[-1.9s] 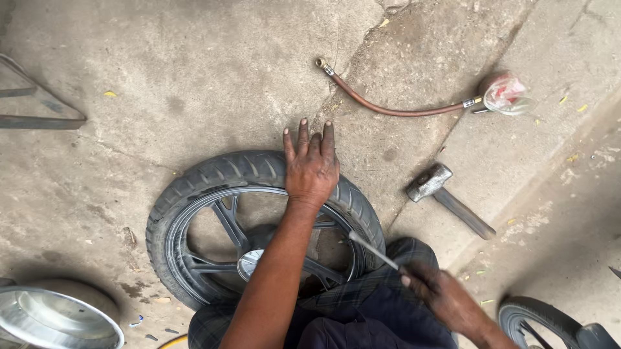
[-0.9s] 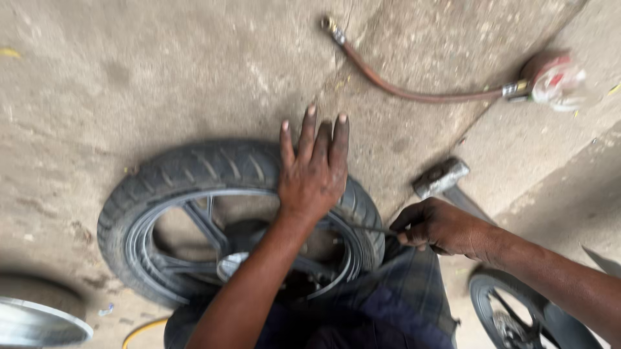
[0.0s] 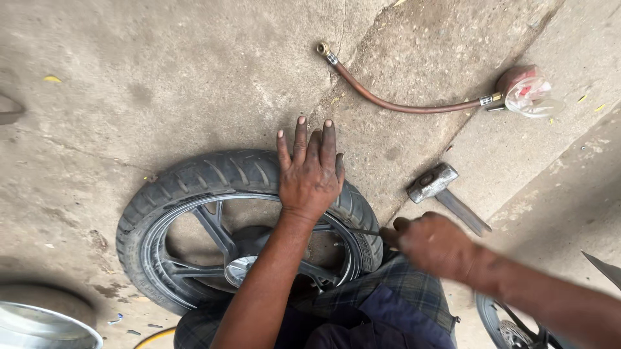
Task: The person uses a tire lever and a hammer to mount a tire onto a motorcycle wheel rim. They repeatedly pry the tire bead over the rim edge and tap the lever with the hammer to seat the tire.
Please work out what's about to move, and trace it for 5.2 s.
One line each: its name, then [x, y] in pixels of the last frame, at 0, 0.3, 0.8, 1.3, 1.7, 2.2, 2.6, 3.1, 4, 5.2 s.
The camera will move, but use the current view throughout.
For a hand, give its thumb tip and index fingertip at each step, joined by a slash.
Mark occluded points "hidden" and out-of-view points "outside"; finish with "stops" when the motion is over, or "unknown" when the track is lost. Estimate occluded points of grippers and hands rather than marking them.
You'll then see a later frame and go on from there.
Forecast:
screwdriver-style tire lever with dark red handle: [383, 234] [386, 219] [382, 201] [379, 228] [374, 261] [375, 225] [376, 217] [375, 204] [365, 186] [374, 225]
left hand: [339, 158]/[326, 121] [343, 159]/[335, 125] [335, 157]/[334, 125] [323, 145]/[312, 114] [328, 147]/[314, 114] [336, 149]/[329, 117] [341, 153]/[333, 120] [344, 149]/[337, 114] [341, 155]/[338, 121] [337, 148]/[331, 109]
right hand: [407, 243]/[386, 235] [382, 229]/[379, 179] [378, 215]/[359, 157] [392, 237]/[393, 237] [379, 277]/[385, 271] [368, 229]/[360, 224] [379, 215]/[376, 216] [389, 213]/[375, 201] [365, 204]/[344, 151] [377, 233]/[364, 219]

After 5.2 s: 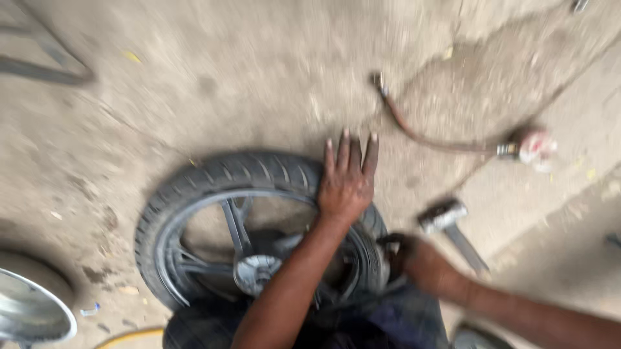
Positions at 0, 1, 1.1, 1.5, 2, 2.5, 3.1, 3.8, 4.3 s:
screwdriver-style tire lever with dark red handle: [386, 247] [378, 171] [380, 166] [383, 147] [382, 145] [382, 149] [374, 142] [383, 155] [390, 177]
steel-headed hammer with dark handle: [456, 238] [456, 238] [465, 225] [453, 215] [484, 202] [497, 213] [467, 232] [565, 211] [499, 221]
left hand: [366, 169]/[370, 133] [391, 186]/[377, 172] [393, 179]/[375, 172] [391, 160]/[379, 149] [391, 159]/[379, 149] [391, 167]/[383, 155] [384, 160]/[369, 156] [392, 170]/[382, 160] [388, 188]/[383, 177]
right hand: [390, 255]/[376, 240] [448, 169]/[459, 155] [447, 202]/[485, 191] [445, 224]/[453, 207] [473, 193]/[473, 180] [470, 199]/[480, 187] [442, 241]/[447, 219] [546, 224]/[543, 183] [480, 232]/[481, 199]

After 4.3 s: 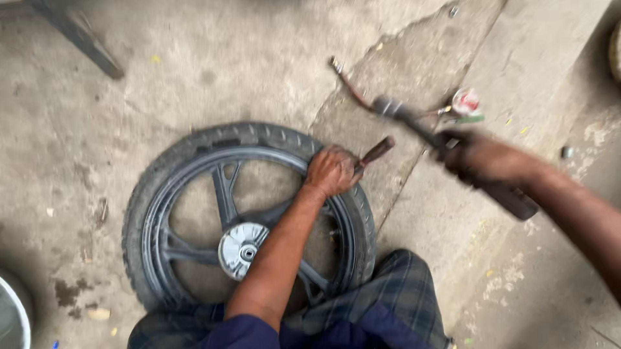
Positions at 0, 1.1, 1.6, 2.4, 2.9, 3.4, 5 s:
screwdriver-style tire lever with dark red handle: [361, 163] [356, 152] [356, 152] [354, 152] [356, 153] [356, 152] [400, 164]
steel-headed hammer with dark handle: [446, 153] [477, 124] [482, 118] [416, 169] [420, 165] [432, 155] [426, 217]
left hand: [361, 173]/[355, 165] [368, 162]/[356, 153] [367, 165]/[353, 156] [367, 157]/[356, 147] [367, 163]/[353, 153] [371, 163]/[355, 153] [408, 172]/[401, 162]
right hand: [433, 161]/[430, 147] [469, 141]/[468, 96] [476, 134]/[482, 98] [404, 162]/[412, 138] [412, 156]/[416, 129] [416, 157]/[412, 128] [377, 168]/[376, 165]

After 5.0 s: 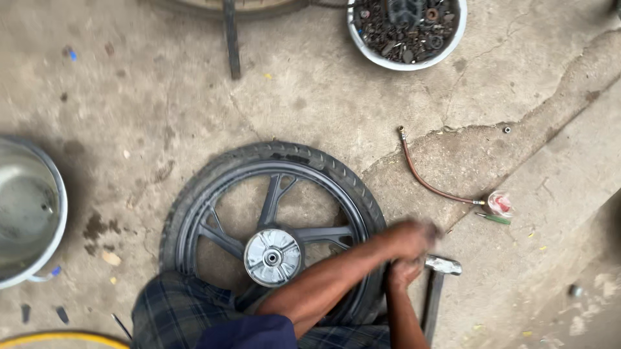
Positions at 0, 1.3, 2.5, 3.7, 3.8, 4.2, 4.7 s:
motorcycle wheel with black tire: [272, 247] [288, 235] [261, 250] [261, 263] [262, 265] [266, 260] [267, 256]
screwdriver-style tire lever with dark red handle: [427, 238] [28, 250] [386, 298] [388, 267] [389, 259] [385, 255] [381, 253]
left hand: [433, 247]/[428, 237] [25, 230]/[9, 231] [381, 227]/[368, 210] [375, 234]/[368, 230] [375, 231]/[367, 226] [378, 228]/[377, 210] [376, 220]/[381, 195]

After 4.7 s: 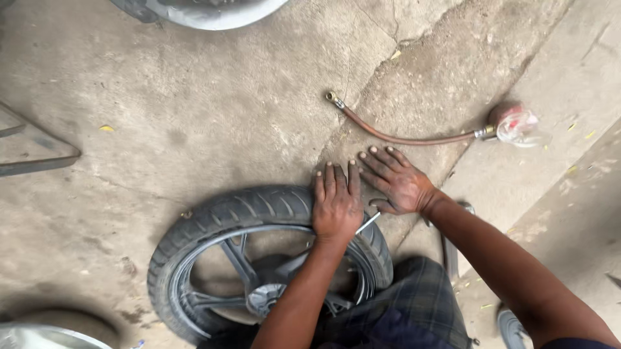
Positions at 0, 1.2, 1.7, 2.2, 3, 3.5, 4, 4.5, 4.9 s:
screwdriver-style tire lever with dark red handle: [378, 214] [383, 270] [389, 252] [384, 234] [370, 268] [391, 275] [390, 282] [392, 260] [394, 263]
right hand: [378, 207]/[361, 167] [386, 275]/[378, 260] [387, 248]/[382, 244] [388, 239]/[379, 237] [370, 286]/[367, 255] [400, 294]/[387, 269] [401, 301]/[388, 272] [401, 273]/[388, 256] [395, 272]/[388, 259]

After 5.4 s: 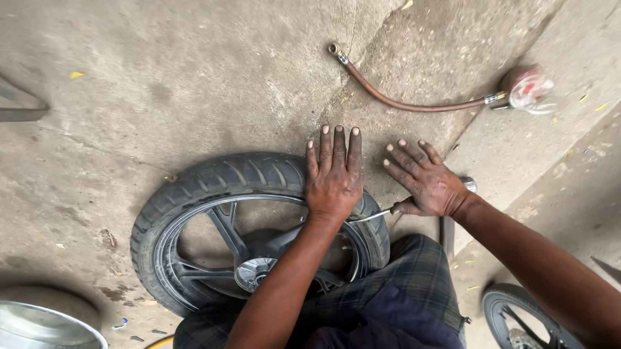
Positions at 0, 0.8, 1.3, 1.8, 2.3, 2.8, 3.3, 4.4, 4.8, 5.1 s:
motorcycle wheel with black tire: [259, 242] [272, 248] [266, 247] [258, 244] [260, 247] [255, 244] [259, 243] [264, 239] [257, 229] [246, 223]
screwdriver-style tire lever with dark red handle: [392, 210] [382, 217] [384, 243] [384, 218] [371, 204] [379, 195] [375, 196] [401, 204] [392, 202] [373, 163]
left hand: [356, 164]/[352, 129] [340, 157]/[329, 119] [349, 153]/[329, 114] [360, 156]/[348, 122] [360, 152]/[348, 121] [319, 171]/[298, 132] [314, 166]/[292, 131] [295, 137]/[262, 115] [308, 195]/[288, 169] [271, 169]/[249, 150]
right hand: [395, 218]/[381, 166] [383, 224]/[386, 192] [388, 258]/[382, 236] [382, 232]/[371, 221] [384, 211]/[372, 206] [381, 205]/[349, 161] [377, 198]/[347, 149] [398, 196]/[383, 198] [383, 192]/[372, 202] [359, 155]/[352, 168]

